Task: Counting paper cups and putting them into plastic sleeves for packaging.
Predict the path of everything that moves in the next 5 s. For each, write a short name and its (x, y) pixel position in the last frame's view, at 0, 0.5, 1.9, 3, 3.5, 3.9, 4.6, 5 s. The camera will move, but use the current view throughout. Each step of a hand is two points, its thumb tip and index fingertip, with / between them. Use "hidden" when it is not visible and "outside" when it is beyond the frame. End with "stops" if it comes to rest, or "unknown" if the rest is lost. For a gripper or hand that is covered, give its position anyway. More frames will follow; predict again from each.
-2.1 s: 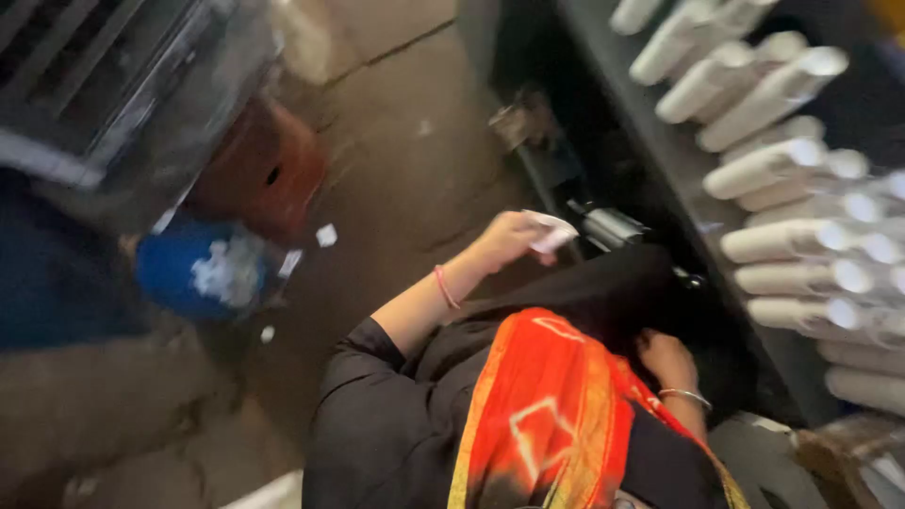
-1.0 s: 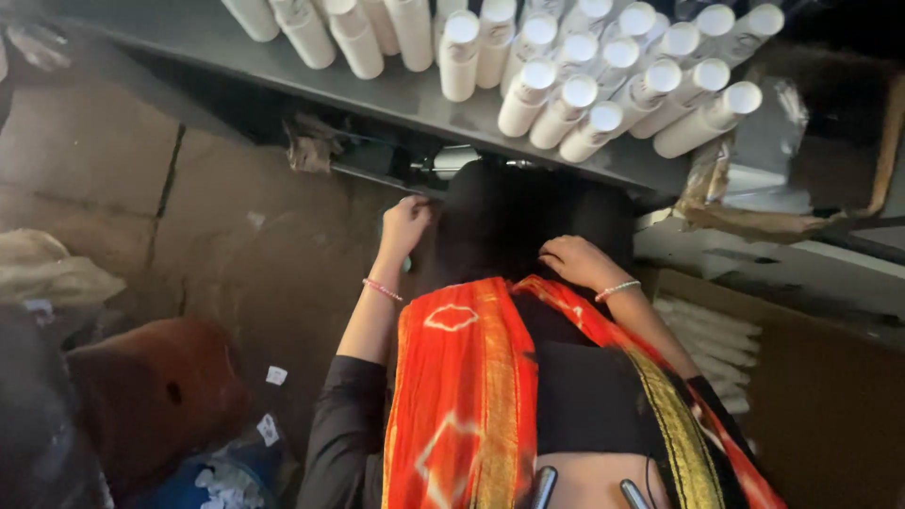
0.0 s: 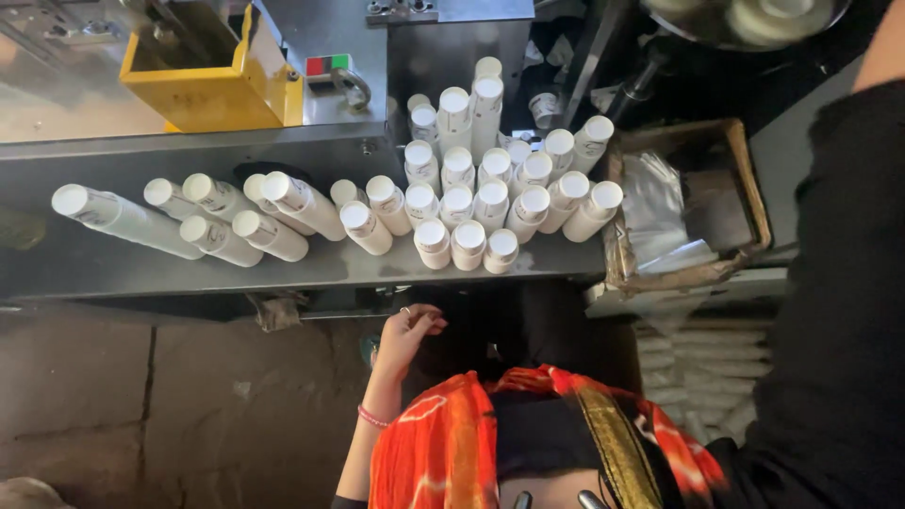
tall stack of white paper cups: hidden hidden (518, 206) (505, 208) (553, 232) (519, 241) stops
left hand: (433, 313)/(440, 311) (411, 309)/(442, 296) (463, 266)/(466, 261) (484, 249)/(491, 259) (477, 273)/(474, 276) (473, 273)/(476, 271) (512, 260)/(513, 274) (516, 264)/(518, 282)

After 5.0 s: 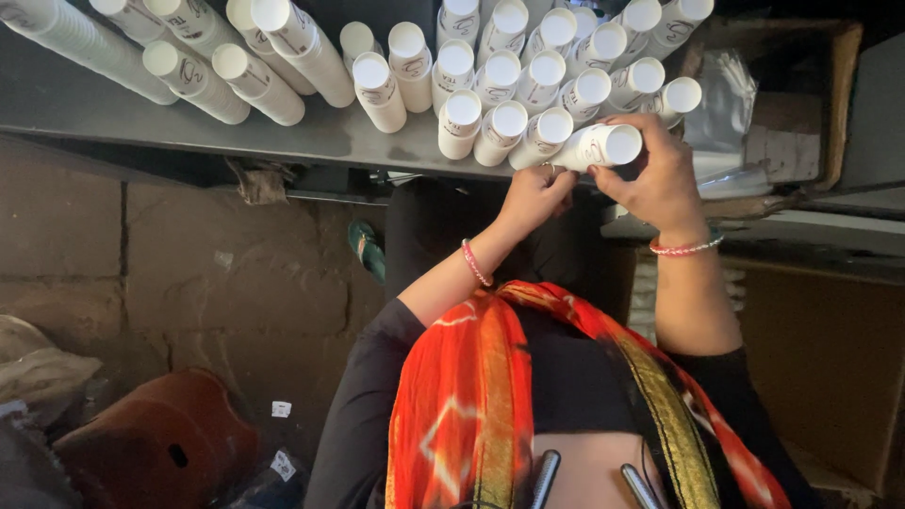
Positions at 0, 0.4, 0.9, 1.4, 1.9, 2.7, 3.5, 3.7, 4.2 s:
tall stack of white paper cups: (600, 147) (622, 146) (602, 138) (683, 78) outside hidden hidden hidden hidden
clear plastic sleeve: hidden hidden hidden hidden hidden (722, 71) (601, 247) (574, 252) (583, 256)
left hand: (574, 174)/(570, 195) (551, 193)/(543, 202) (569, 167)/(563, 193) (564, 174)/(558, 200) (512, 212)/(511, 222) (523, 216)/(527, 222) (561, 221)/(574, 209) (548, 213)/(560, 192) (566, 239)/(560, 238)
right hand: (593, 167)/(614, 123) (606, 167)/(635, 126) (583, 156)/(618, 123) (647, 98)/(689, 63) outside (718, 94)/(716, 87) (603, 219)/(589, 209) (586, 220)/(583, 212) (566, 204)/(573, 208)

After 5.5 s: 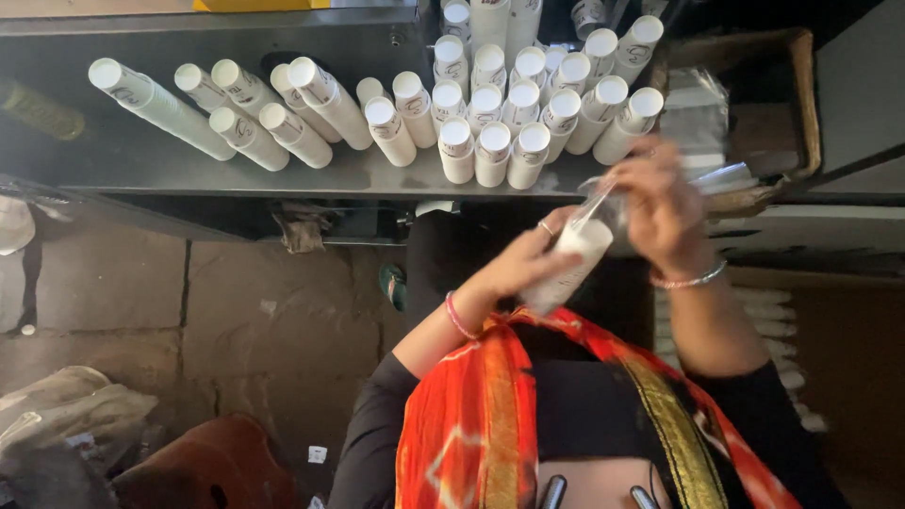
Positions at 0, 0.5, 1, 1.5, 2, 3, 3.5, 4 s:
short stack of white paper cups: (568, 264) (736, 308) hidden hidden hidden hidden hidden hidden
short stack of white paper cups: (628, 126) (628, 126) (612, 162) (571, 169) stops
clear plastic sleeve: (577, 247) (736, 304) hidden hidden hidden hidden hidden hidden
clear plastic sleeve: hidden hidden hidden (705, 111) (708, 121) (583, 245) (561, 293) (581, 258)
left hand: (571, 242)/(577, 218) (561, 227)/(565, 219) (531, 207)/(533, 200) (537, 225)/(541, 216) (559, 213)/(567, 209) (516, 204)/(523, 208) (546, 240)/(549, 229) (574, 258)/(564, 258)
right hand: (606, 196)/(605, 189) (698, 264)/(706, 259) (612, 163)/(637, 144) (684, 151)/(684, 131) (721, 130)/(720, 124) (722, 233)/(688, 238) (585, 241)/(585, 243) (575, 221)/(577, 226)

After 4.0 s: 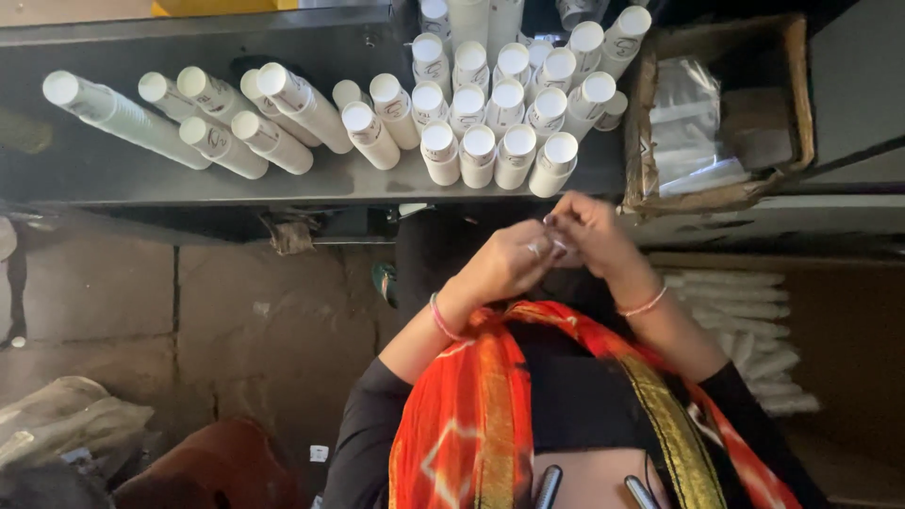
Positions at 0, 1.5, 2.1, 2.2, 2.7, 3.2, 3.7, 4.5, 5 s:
short stack of white paper cups: (553, 164) (566, 285) hidden hidden hidden hidden hidden hidden hidden
clear plastic sleeve: (564, 252) (567, 285) hidden hidden hidden hidden hidden hidden hidden
clear plastic sleeve: hidden hidden (685, 99) (701, 90) (601, 192) (573, 195) (545, 230) (570, 260) (579, 263)
left hand: (556, 253)/(546, 254) (581, 260)/(587, 230) (564, 228)/(566, 226) (559, 228)/(562, 227) (551, 216)/(553, 197) (510, 207)/(521, 197) (487, 191)/(492, 190) (526, 253)/(542, 237) (523, 230)/(530, 235)
right hand: (557, 214)/(560, 218) (598, 240)/(607, 226) (681, 126)/(687, 116) (681, 126)/(687, 117) (613, 200)/(608, 198) (628, 179)/(628, 179) (616, 257)/(604, 254) (581, 173)/(594, 153) (573, 224)/(569, 231)

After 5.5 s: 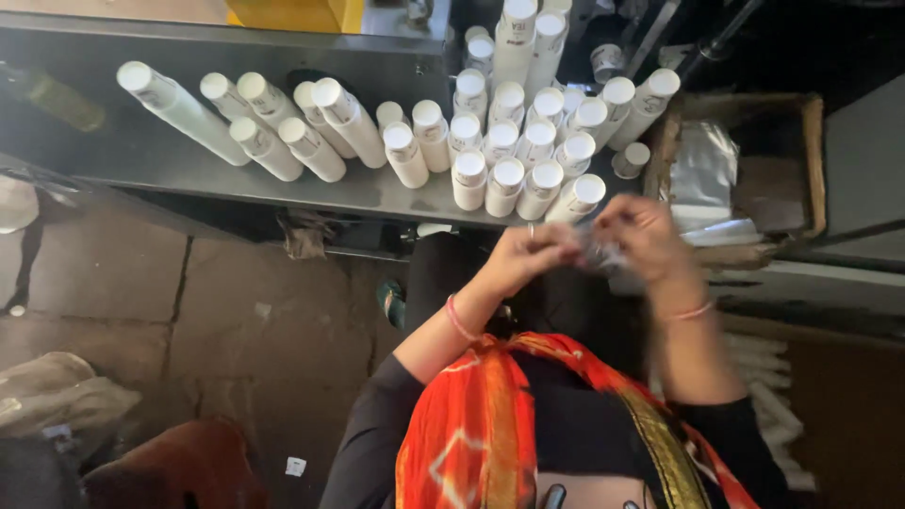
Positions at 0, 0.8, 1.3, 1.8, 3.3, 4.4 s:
short stack of white paper cups: (575, 201) (588, 296) (568, 299) hidden hidden hidden
short stack of white paper cups: (573, 157) (573, 157) (573, 157) (573, 157) (583, 202) (584, 196)
clear plastic sleeve: (601, 254) (593, 286) (574, 294) hidden hidden hidden
clear plastic sleeve: hidden hidden hidden (718, 146) (557, 275) (601, 253)
left hand: (570, 259)/(572, 258) (594, 206)/(597, 196) (613, 286)/(608, 265) (590, 249)/(590, 247) (553, 248)/(555, 244) (563, 236)/(567, 235)
right hand: (602, 221)/(602, 225) (603, 223)/(604, 218) (601, 306)/(607, 282) (709, 174)/(708, 169) (595, 215)/(609, 197) (615, 207)/(615, 208)

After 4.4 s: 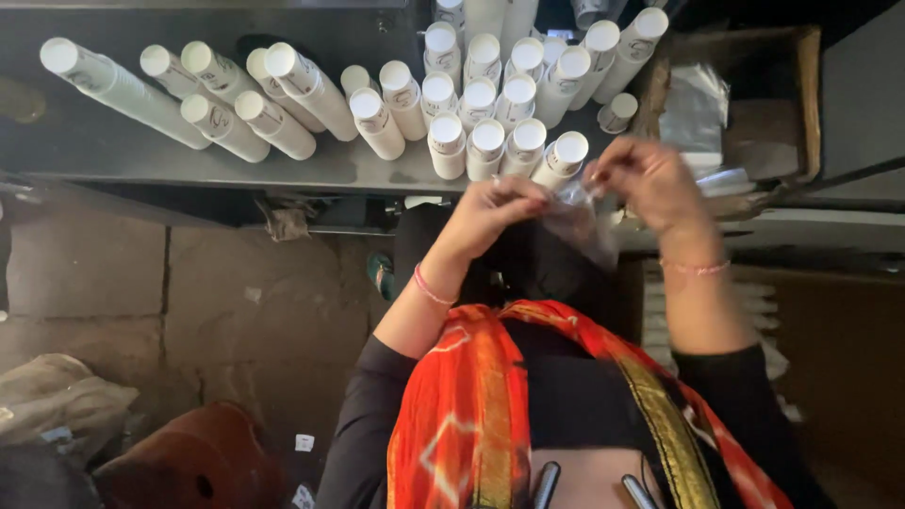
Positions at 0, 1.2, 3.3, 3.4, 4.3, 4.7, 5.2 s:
short stack of white paper cups: (560, 161) (553, 339) hidden hidden hidden hidden hidden
clear plastic sleeve: (583, 221) (557, 337) hidden hidden hidden hidden hidden
left hand: (541, 207)/(545, 205) (593, 319)/(587, 293) unknown
right hand: (594, 170)/(594, 171) (587, 341)/(607, 323) (463, 259)/(455, 256) (460, 253)/(451, 249) (510, 324)/(495, 318) (550, 371)/(547, 360) (644, 298)/(637, 290)

